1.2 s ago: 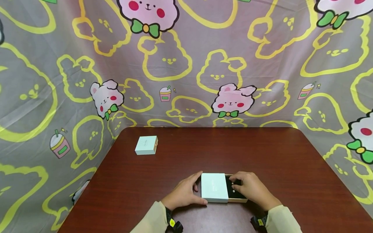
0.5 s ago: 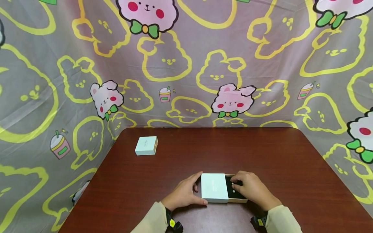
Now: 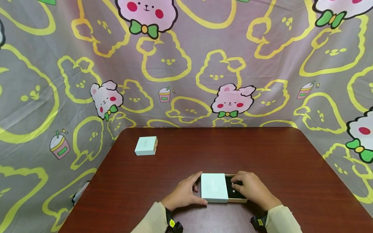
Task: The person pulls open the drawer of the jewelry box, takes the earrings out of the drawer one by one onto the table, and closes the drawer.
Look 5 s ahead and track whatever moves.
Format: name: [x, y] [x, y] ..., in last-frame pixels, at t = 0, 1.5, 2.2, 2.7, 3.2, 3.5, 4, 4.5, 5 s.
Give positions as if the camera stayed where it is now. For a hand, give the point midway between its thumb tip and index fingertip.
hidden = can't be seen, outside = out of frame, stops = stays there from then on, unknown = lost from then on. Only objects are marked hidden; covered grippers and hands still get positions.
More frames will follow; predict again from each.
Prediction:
small pearl stud earring: [232, 183] [232, 183] [233, 183] [233, 183] [234, 183] [234, 181] [236, 180] [239, 178] [244, 176]
right hand: [231, 185] [231, 184] [232, 185] [232, 185] [232, 185] [233, 183] [235, 182] [238, 179] [243, 179]

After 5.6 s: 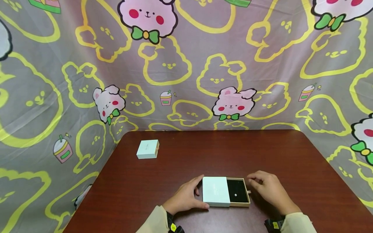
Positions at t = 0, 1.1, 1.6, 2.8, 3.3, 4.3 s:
right hand: [248, 180] [251, 181] [252, 181] [254, 183] stops

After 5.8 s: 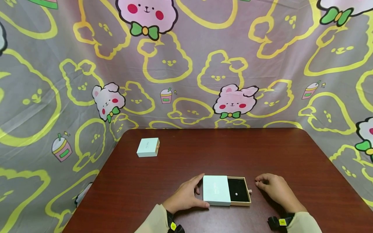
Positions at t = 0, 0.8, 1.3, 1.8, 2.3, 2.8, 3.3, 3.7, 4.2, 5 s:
right hand: [256, 183] [256, 183] [256, 185] [257, 185] [258, 184] [257, 183] [257, 182] [255, 182] [252, 182] [246, 184]

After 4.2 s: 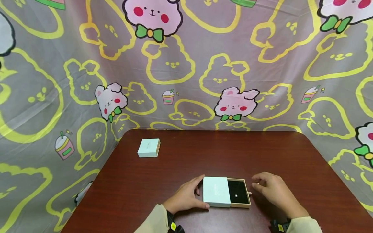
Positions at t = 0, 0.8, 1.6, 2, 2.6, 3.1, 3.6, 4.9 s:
right hand: [252, 184] [246, 186] [239, 189] [236, 190] [232, 194] [231, 196] [233, 197] [235, 197]

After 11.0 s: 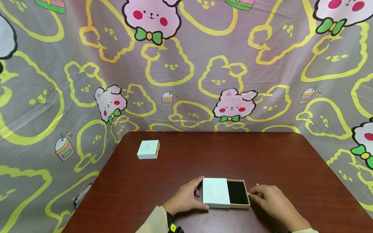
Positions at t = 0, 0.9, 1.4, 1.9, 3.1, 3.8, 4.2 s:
small pearl stud earring: [249, 194] [258, 196] [259, 196] stops
right hand: [249, 196] [257, 198] [259, 198] stops

